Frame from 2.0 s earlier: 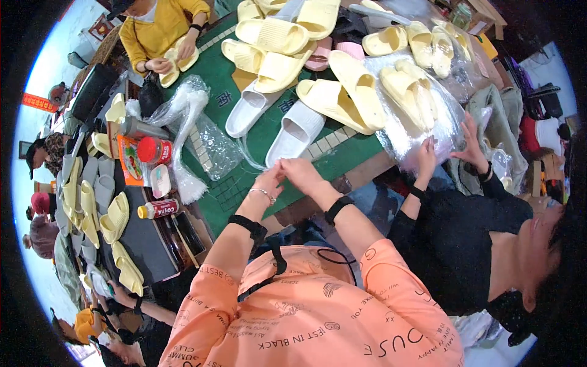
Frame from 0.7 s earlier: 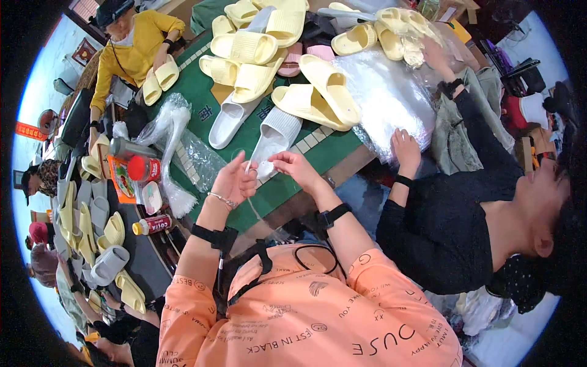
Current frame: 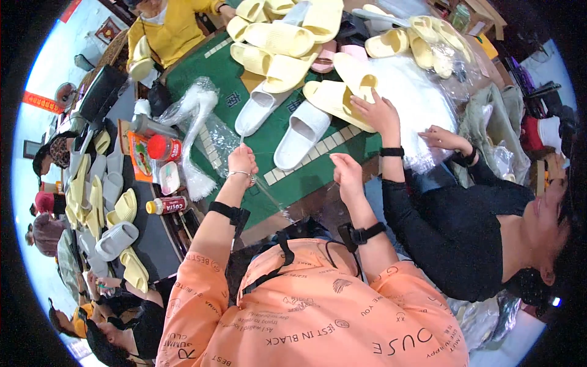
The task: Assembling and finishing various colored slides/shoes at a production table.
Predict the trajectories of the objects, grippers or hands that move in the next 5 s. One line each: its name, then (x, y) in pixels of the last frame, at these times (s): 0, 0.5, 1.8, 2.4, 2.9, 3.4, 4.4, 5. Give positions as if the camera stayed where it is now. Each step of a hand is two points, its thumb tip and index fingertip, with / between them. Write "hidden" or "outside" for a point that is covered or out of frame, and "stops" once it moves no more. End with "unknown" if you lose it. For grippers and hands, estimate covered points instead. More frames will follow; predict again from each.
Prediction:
light grey slide: (121, 236) (121, 236) (121, 236) (121, 236) (121, 236) (123, 233) (121, 228) (291, 169)
light grey slide: (110, 247) (110, 247) (110, 247) (110, 247) (110, 247) (109, 248) (157, 264) (250, 209)
bunch of clear plastic ties: (263, 191) (246, 175) (238, 177) stops
single clear plastic tie: (296, 164) (302, 172) (323, 197) (274, 215) (259, 226) (246, 234) hidden hidden
left hand: (243, 144)/(252, 150) (221, 140)/(227, 145) (303, 196)/(310, 184) (276, 224)/(277, 228) (149, 247)/(151, 242) (121, 229)/(124, 221) (164, 280)/(161, 258) (231, 232)/(230, 215)
right hand: (331, 158)/(328, 160) (379, 184)/(378, 181) (346, 206)/(344, 205) (290, 224)/(281, 208) (252, 239)/(253, 241) (253, 242)/(254, 243) (225, 234)/(225, 217) (301, 178)/(301, 176)

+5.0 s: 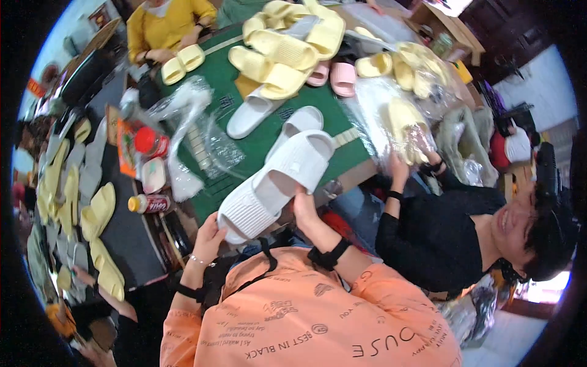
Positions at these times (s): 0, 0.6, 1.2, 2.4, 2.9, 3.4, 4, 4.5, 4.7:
light grey slide: (293, 170) (341, 168) (256, 209) (259, 192) stops
light grey slide: (252, 206) (270, 200) (242, 196) (231, 214) stops
single clear plastic tie: hidden hidden hidden (247, 223) (224, 210) (225, 205) (268, 198) (249, 191) (245, 189)
left hand: (227, 230)/(225, 213) (229, 206)/(233, 190) (218, 185)/(217, 179) (231, 208)/(233, 209) (219, 189)/(219, 192) (209, 178)/(214, 179) (239, 185)/(235, 177) (236, 178)/(235, 176) (236, 178)/(236, 177)
right hand: (298, 180)/(296, 179) (354, 174)/(347, 171) (267, 203)/(265, 197) (255, 223)/(255, 230) (229, 211)/(227, 213) (246, 224)/(244, 225) (302, 201)/(303, 203) (265, 196)/(265, 200) (251, 195)/(252, 198)

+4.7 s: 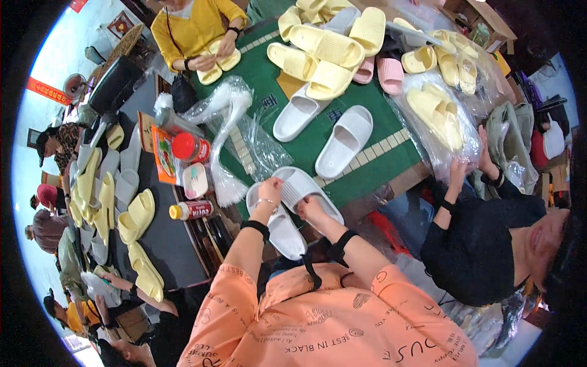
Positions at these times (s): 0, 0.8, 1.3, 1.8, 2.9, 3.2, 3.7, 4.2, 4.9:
light grey slide: (305, 193) (300, 193) (314, 195) (339, 212) (369, 207) (373, 206) (369, 211) (357, 208) (377, 161)
light grey slide: (278, 223) (280, 228) (297, 229) (311, 228) (336, 225) (336, 224) (333, 230) (333, 228) (347, 177)
single clear plastic tie: (288, 195) (288, 191) (292, 190) (311, 198) (331, 193) (328, 195) (325, 200) (322, 196) hidden
left hand: (279, 183)/(278, 182) (271, 184)/(269, 182) (288, 189)/(286, 183) (305, 193)/(310, 196) (325, 187)/(327, 191) (322, 187)/(325, 192) (322, 199)/(321, 200) (314, 197)/(314, 197) (251, 204)/(248, 190)
right hand: (295, 201)/(295, 204) (309, 204)/(309, 197) (300, 196)/(297, 196) (319, 208)/(318, 207) (334, 202)/(334, 203) (334, 201)/(333, 202) (328, 204)/(329, 208) (347, 201)/(344, 199) (366, 187)/(371, 170)

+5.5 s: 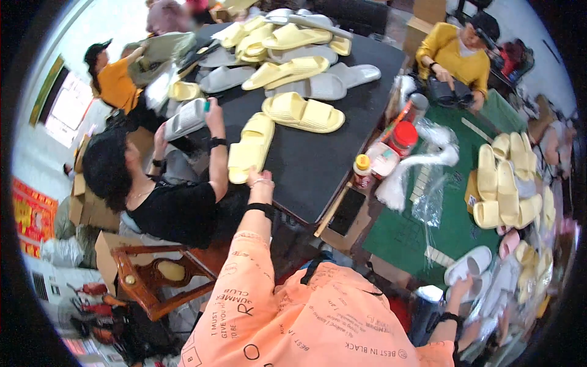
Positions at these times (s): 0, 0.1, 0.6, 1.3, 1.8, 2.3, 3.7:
pale yellow slide: (256, 137) (258, 136) (234, 135) (404, 225) (405, 224) (427, 268) (432, 248)
pale yellow slide: (246, 162) (244, 157) (217, 160) (411, 271) (416, 272) (410, 278) (407, 246)
bunch of clear plastic ties: (430, 231) (430, 231) (430, 231) (430, 231) (430, 231) (430, 231) (443, 216)
left hand: (249, 164)/(254, 167) (237, 166)/(247, 163) (220, 169)/(222, 166) (388, 203)/(392, 200) (388, 194)/(391, 191) (404, 263)/(409, 263) (411, 214)/(411, 217)
right hand: (459, 278)/(468, 272) (444, 273)/(449, 266) (425, 270)/(428, 264) (409, 282)/(404, 255) (404, 295)/(412, 271) (427, 259)/(428, 251) (434, 269)/(439, 268)

